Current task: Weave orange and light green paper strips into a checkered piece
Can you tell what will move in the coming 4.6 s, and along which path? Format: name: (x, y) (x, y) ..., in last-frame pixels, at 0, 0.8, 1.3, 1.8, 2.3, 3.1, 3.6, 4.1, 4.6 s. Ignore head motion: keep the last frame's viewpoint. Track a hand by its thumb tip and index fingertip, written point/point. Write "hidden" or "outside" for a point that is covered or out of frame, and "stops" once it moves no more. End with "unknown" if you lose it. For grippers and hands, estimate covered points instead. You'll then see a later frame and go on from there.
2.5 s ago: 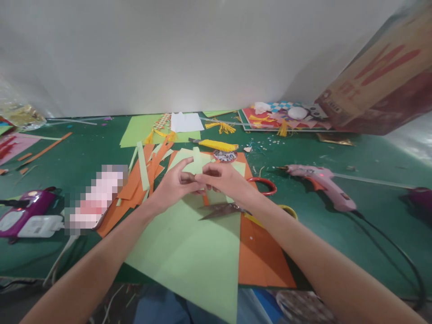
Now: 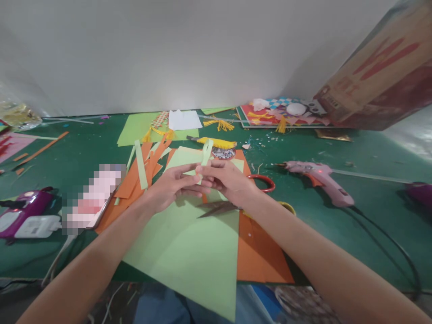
light green paper strip: (206, 158) (207, 157) (207, 157) (205, 158) (205, 161) (205, 167) (201, 176) (198, 182) (195, 188)
left hand: (202, 175)/(207, 166) (203, 176)/(202, 160) (205, 178)/(202, 162) (206, 176)/(206, 180) (206, 177)/(206, 183) (209, 180)/(209, 185) (207, 180)/(205, 189) (210, 176)/(209, 185) (208, 179)/(206, 191)
right hand: (194, 168)/(210, 178) (195, 167)/(213, 176) (196, 166)/(212, 175) (191, 170)/(207, 178) (192, 170)/(210, 178) (193, 171)/(210, 177) (194, 169)/(212, 176) (193, 170)/(209, 179) (198, 163)/(218, 172)

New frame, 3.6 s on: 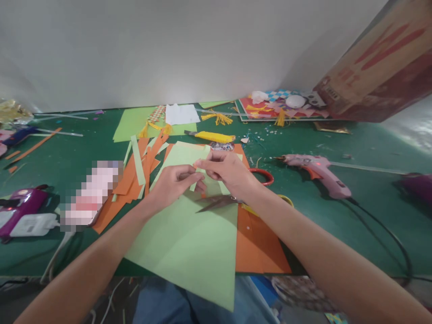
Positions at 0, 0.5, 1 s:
light green paper strip: (198, 171) (196, 177) (193, 183)

